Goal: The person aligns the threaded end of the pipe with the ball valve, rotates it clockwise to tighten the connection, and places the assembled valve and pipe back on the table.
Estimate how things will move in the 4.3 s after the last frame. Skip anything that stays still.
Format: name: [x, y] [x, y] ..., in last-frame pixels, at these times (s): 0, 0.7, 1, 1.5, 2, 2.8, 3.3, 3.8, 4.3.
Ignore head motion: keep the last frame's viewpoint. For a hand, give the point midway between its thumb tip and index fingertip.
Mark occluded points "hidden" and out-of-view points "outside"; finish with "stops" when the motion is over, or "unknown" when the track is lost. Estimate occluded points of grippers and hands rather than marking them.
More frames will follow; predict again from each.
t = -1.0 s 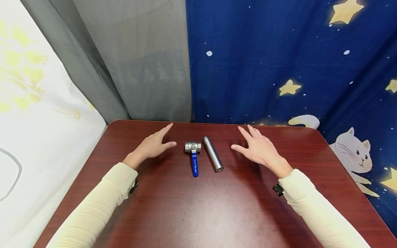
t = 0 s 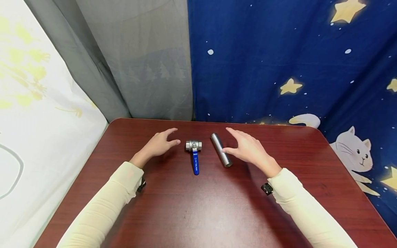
threaded steel pipe: [221, 149] [221, 149] [221, 149] [221, 149] [213, 153] stops
left hand: [175, 134] [179, 138] [181, 139] [183, 141] [186, 144] [189, 145] stops
right hand: [221, 139] [216, 146] [216, 148] [214, 154] [210, 159] [212, 163] [213, 163] [213, 162] [216, 160]

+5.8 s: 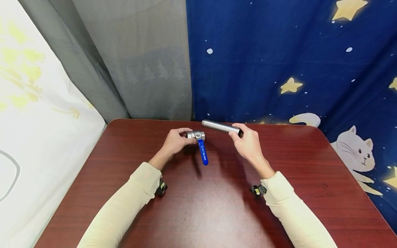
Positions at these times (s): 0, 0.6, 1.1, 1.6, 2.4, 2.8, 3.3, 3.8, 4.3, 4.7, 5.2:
threaded steel pipe: [222, 127] [229, 127] [230, 128] [228, 130] [229, 135] [228, 135] stops
right hand: [228, 128] [239, 127] [241, 129] [240, 130] [240, 135] stops

